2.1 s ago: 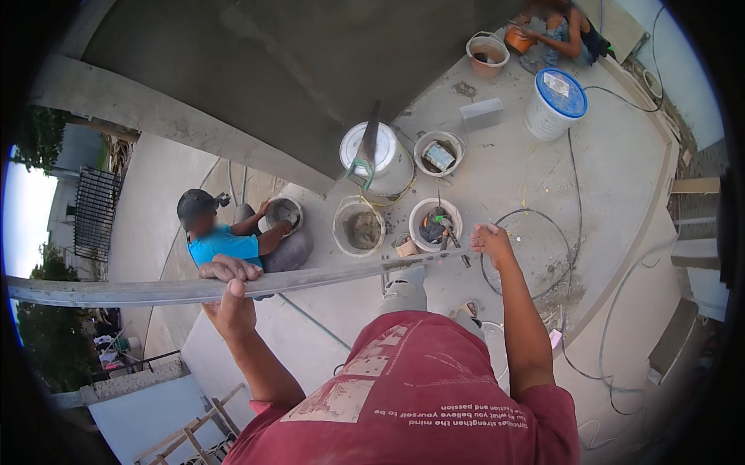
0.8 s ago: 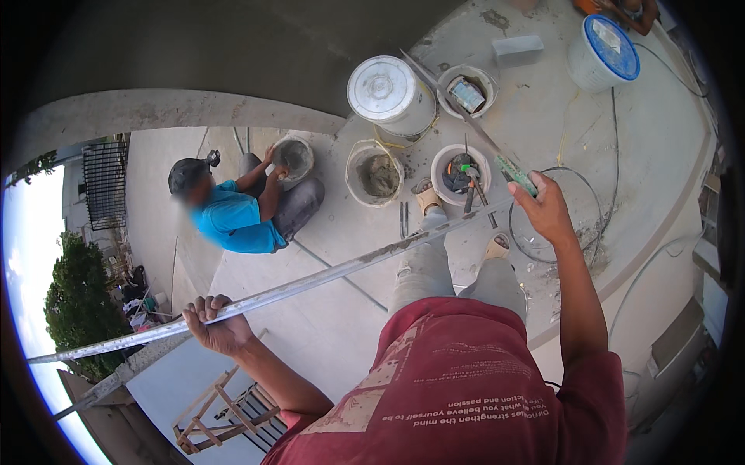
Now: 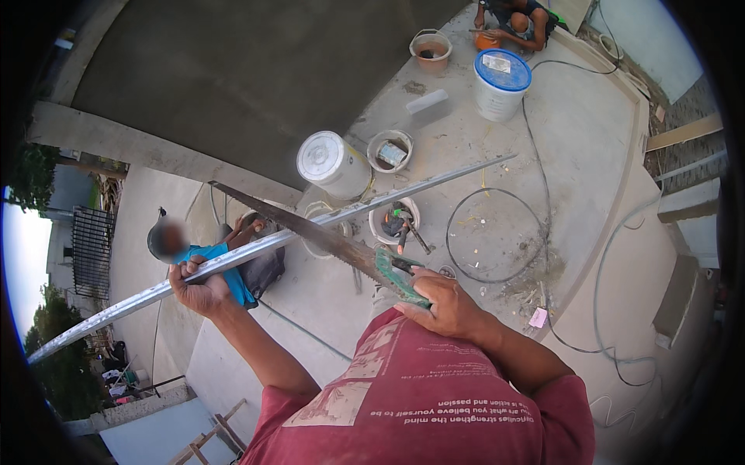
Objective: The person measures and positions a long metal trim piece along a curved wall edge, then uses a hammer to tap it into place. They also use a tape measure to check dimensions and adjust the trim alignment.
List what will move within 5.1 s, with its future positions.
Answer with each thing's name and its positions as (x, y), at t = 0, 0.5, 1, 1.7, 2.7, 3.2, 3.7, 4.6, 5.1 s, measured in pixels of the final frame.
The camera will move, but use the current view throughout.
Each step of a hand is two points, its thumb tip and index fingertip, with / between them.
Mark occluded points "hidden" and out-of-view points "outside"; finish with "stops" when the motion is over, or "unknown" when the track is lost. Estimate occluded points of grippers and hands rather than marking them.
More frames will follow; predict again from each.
long cement-stained aluminium straightedge: (250, 251) (264, 242) (269, 249) (267, 269) (170, 261) (124, 227) (117, 217) (25, 291) (20, 212)
hand saw with green handle: (343, 248) (461, 186) (538, 181) (539, 208) (356, 266) (400, 254) (359, 267) (603, 121) hidden
left hand: (169, 264)/(178, 275) (126, 282)/(137, 293) (92, 302)/(99, 311) (88, 334)/(89, 321) (154, 272)/(172, 247) (208, 219)/(230, 201) (214, 198)/(234, 192) unknown
right hand: (406, 298)/(426, 289) (449, 256)/(464, 255) (509, 220)/(518, 228) (526, 229)/(524, 233) (464, 237)/(459, 243) (467, 235)/(460, 243) (459, 259)/(453, 252) (579, 176)/(577, 165) (651, 155)/(647, 131)

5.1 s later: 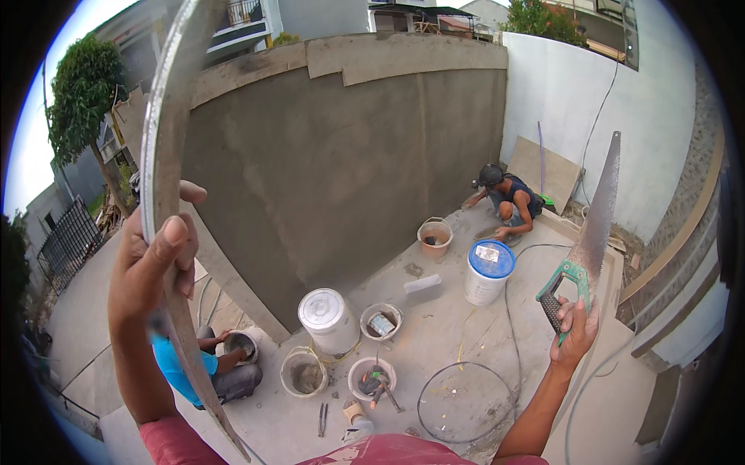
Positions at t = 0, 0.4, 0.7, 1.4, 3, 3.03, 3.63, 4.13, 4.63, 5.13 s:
long cement-stained aluminium straightedge: (163, 198) (328, 270) (351, 317) (398, 326) (350, 360) (349, 362) (359, 361) (345, 376) (345, 343) (377, 291)
hand saw with green handle: (591, 238) (402, 214) (409, 269) (546, 177) (442, 281) (418, 308) (417, 317) (537, 279) outside (441, 464)
left hand: (168, 217)/(194, 199) (316, 315)/(308, 314) (326, 366)/(316, 365) (284, 426)/(274, 422) (311, 399)/(301, 389) (314, 399)/(304, 388) (322, 394)/(312, 409) (309, 405)/(296, 415) (300, 401)/(298, 417) (339, 332)/(337, 349)
right hand: (581, 301)/(581, 286) (460, 324)/(469, 288) (455, 331)/(449, 302) (556, 220)/(562, 203) (481, 341)/(477, 312) (470, 358)/(464, 330) (464, 370)/(463, 345) (520, 324)/(526, 313) outside outside

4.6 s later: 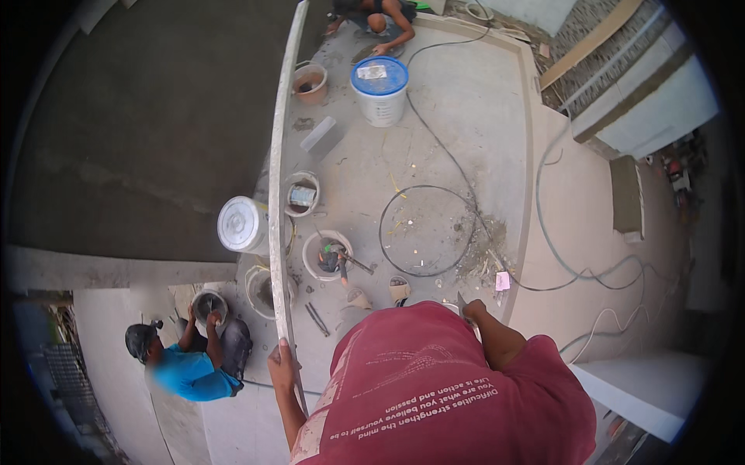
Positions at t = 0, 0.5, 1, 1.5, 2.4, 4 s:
long cement-stained aluminium straightedge: (277, 250) (273, 175) (342, 164) (421, 153) hidden hidden
hand saw with green handle: (462, 305) (448, 299) (485, 350) (561, 320) stops
left hand: (281, 340)/(294, 352) (264, 242)/(276, 258) (319, 226)/(326, 242) (409, 211)/(399, 224) unknown
right hand: (464, 308)/(467, 309) (458, 332)/(455, 335) (494, 360)/(491, 361) (522, 347)/(518, 347) (530, 297)/(524, 299) (634, 258)/(629, 260)

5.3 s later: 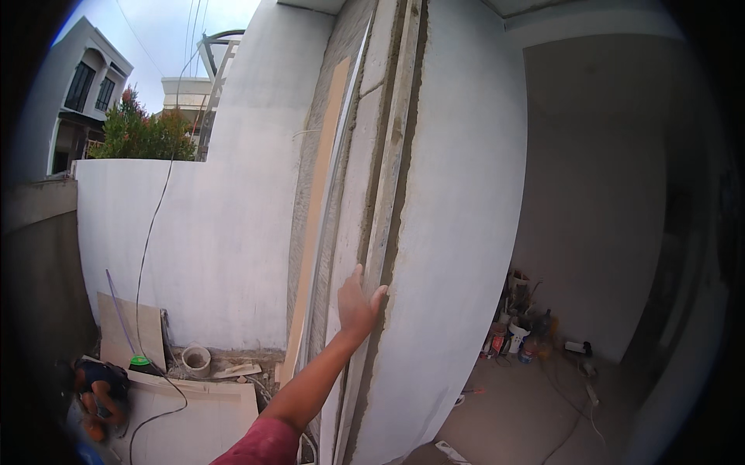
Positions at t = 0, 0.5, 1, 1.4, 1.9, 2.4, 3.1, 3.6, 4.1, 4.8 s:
long cement-stained aluminium straightedge: (382, 227) (371, 228) (358, 275) (347, 289) (338, 327) (310, 427) (289, 435) (293, 430) (300, 315) (363, 290)
bent rebar clamp: hidden hidden outside outside outside outside outside (479, 446) (488, 401) (461, 357)
left hand: (381, 289)/(359, 267) (373, 290)/(350, 265) (372, 287)/(343, 263) (372, 284)/(346, 262) (360, 285)/(338, 278) (316, 276)/(306, 263) (345, 269)/(327, 255) (319, 266)/(294, 249) (319, 285)/(291, 285) (379, 301)/(344, 278)

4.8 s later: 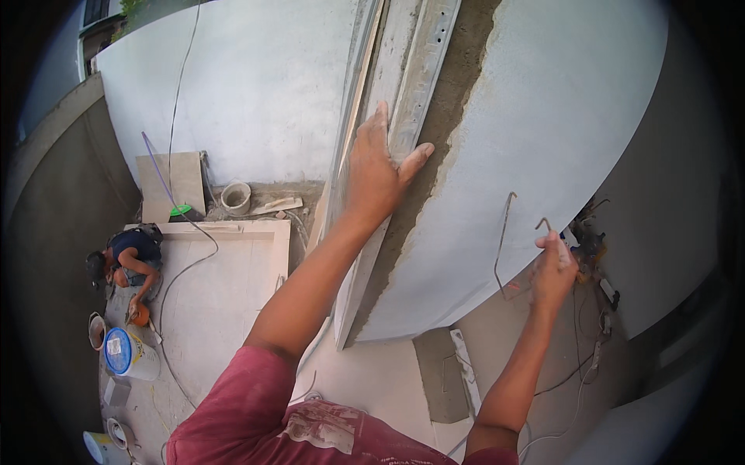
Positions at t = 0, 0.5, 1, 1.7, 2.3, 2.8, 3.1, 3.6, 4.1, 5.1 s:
long cement-stained aluminium straightedge: (405, 128) (360, 248) (362, 256) (412, 127) (450, 94) (442, 119) (457, 122) (500, 68) (518, 40) outside
bent rebar clamp: (512, 262) (450, 395) (443, 408) (433, 424) (461, 396) (502, 328) (530, 293) (494, 310) (496, 308) (472, 306)
shiny thin metal channel strip: (346, 128) (346, 128) (346, 128) (346, 128) (346, 128) (346, 128) (346, 128) (346, 128) (346, 128) (454, 22)
left hand: (426, 150)/(377, 105) (414, 133)/(367, 95) (415, 127)/(378, 96) (433, 148)/(385, 97) (430, 163)/(395, 112) (438, 170)/(407, 111) (453, 174)/(422, 112) (432, 180)/(401, 119) (331, 162)/(320, 149) (364, 203)/(364, 195)
right hand: (552, 234)/(538, 246) (460, 423)/(463, 421) outside (456, 431)/(452, 437) (477, 379)/(476, 377) (483, 336)/(484, 307) (422, 240)/(453, 226) (395, 231)/(412, 226) (389, 224)/(409, 215) (411, 241)/(428, 242)

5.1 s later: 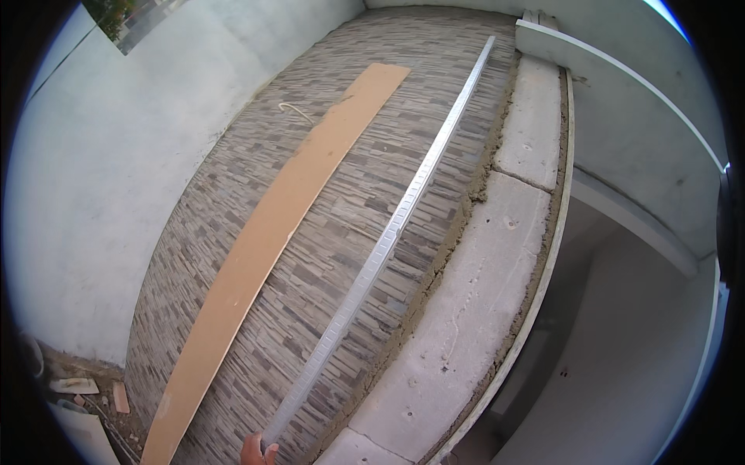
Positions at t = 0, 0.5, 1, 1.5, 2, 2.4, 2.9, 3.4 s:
long cement-stained aluminium straightedge: (538, 296) (537, 298) (529, 307) (526, 310) (523, 322) (518, 328) (519, 326) (502, 372)
shiny thin metal channel strip: (372, 267) (369, 266) (405, 243) (426, 234) (435, 239) (431, 244) (433, 242) (411, 278)
left hand: (270, 447)/(258, 435) (342, 323)/(339, 319) (407, 236)/(403, 247) (435, 215)/(429, 226) (443, 216)/(437, 224) (444, 217)/(435, 224) (445, 209)/(436, 227) (449, 209)/(439, 229)

